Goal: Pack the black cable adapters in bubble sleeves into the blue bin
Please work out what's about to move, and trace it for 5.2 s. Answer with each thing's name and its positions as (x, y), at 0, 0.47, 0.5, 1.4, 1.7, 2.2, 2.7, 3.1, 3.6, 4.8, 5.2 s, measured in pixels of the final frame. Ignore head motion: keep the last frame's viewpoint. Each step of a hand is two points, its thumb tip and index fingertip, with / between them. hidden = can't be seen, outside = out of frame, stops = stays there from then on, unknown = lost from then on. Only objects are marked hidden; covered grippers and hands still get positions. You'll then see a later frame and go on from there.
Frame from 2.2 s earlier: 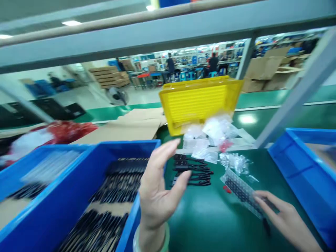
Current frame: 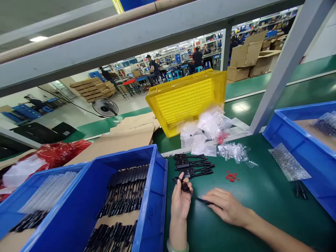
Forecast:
black cable adapter: (184, 186) (182, 189) (182, 189) (204, 193) (209, 195) (208, 193) (211, 194) (213, 196) (211, 193) (201, 191) (202, 192)
left hand: (180, 179)/(183, 174) (177, 179)/(179, 179) (178, 179)/(180, 179) (198, 180)/(211, 189) (204, 182)/(215, 191) (203, 182)/(214, 187) (207, 184)/(218, 196) (210, 185)/(217, 188) (206, 183)/(218, 196) (194, 181)/(205, 187) (194, 181)/(205, 188)
right hand: (210, 204)/(201, 200) (211, 202)/(205, 201) (211, 201)/(206, 201) (217, 189)/(210, 187) (216, 189)/(208, 186) (215, 192)/(206, 190) (218, 186)/(215, 187) (219, 186)/(217, 190) (220, 184)/(218, 185) (237, 146)/(236, 149) (209, 203)/(210, 201)

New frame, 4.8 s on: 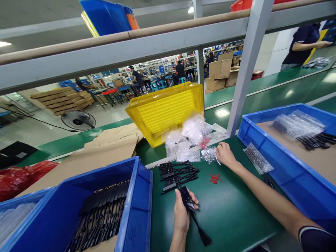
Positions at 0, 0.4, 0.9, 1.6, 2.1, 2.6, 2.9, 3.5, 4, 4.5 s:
black cable adapter: (186, 198) (187, 200) (186, 199) (194, 190) (224, 175) (220, 180) (213, 198) (205, 223) (205, 219) (208, 227)
clear bubble sleeve: (188, 154) (188, 154) (188, 154) (188, 154) (188, 153) (177, 182) (183, 214) (177, 222) (203, 217) (209, 224)
left hand: (178, 189)/(190, 193) (178, 190)/(191, 195) (178, 188)/(189, 192) (185, 182)/(196, 184) (201, 159)/(201, 158) (166, 178)/(164, 180) (174, 217)/(170, 216) (192, 221)/(192, 226) (215, 234)/(219, 237) (205, 233)/(209, 232)
right hand: (217, 150)/(216, 152) (194, 210)/(195, 207) (219, 153)/(218, 155) (213, 198)/(208, 198) (234, 188)/(226, 191) (231, 197)/(222, 200) (227, 217)/(218, 222) (224, 231)/(228, 247) (219, 225)/(206, 209) (224, 222)/(209, 219)

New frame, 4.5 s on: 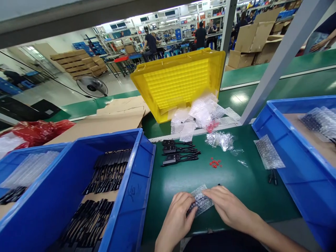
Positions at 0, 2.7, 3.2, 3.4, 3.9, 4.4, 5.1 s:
black cable adapter: (198, 202) (262, 156) stops
clear bubble sleeve: (200, 200) (261, 154) stops
black cable adapter: (173, 158) (173, 158) (173, 158) (173, 160) (164, 196) (179, 214) (178, 214)
right hand: (214, 203)/(200, 197) (222, 137)/(220, 139) (210, 139)/(206, 138) (183, 162)/(184, 160) (181, 194)/(181, 195) (187, 208)/(178, 208) (191, 217)/(183, 221)

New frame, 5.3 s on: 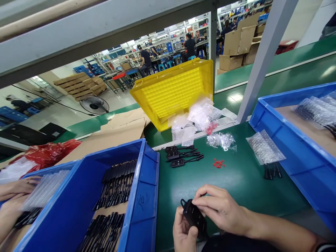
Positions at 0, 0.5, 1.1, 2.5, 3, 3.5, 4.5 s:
black cable adapter: (194, 216) (196, 218) (193, 218) (191, 217) (187, 210) (184, 204) (218, 153)
right hand: (202, 205)/(192, 206) (201, 206)/(191, 208) (200, 206)/(190, 208) (200, 213)/(194, 214) (217, 149)/(217, 151) (223, 146)/(219, 144) (231, 165)/(223, 167)

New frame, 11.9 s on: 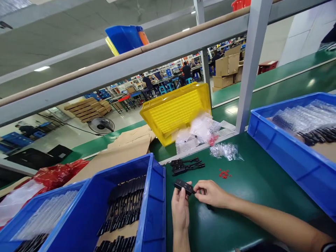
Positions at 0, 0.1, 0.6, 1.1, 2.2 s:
black cable adapter: (184, 187) (185, 179) (205, 180) (205, 179) (203, 178)
left hand: (183, 186)/(185, 183) (185, 180)/(186, 176) (204, 180)/(205, 176) (204, 181)/(205, 177) (206, 186)/(203, 182)
right hand: (197, 193)/(194, 195) (199, 185)/(196, 187) (210, 172)/(205, 174) (209, 173)/(203, 174) unknown

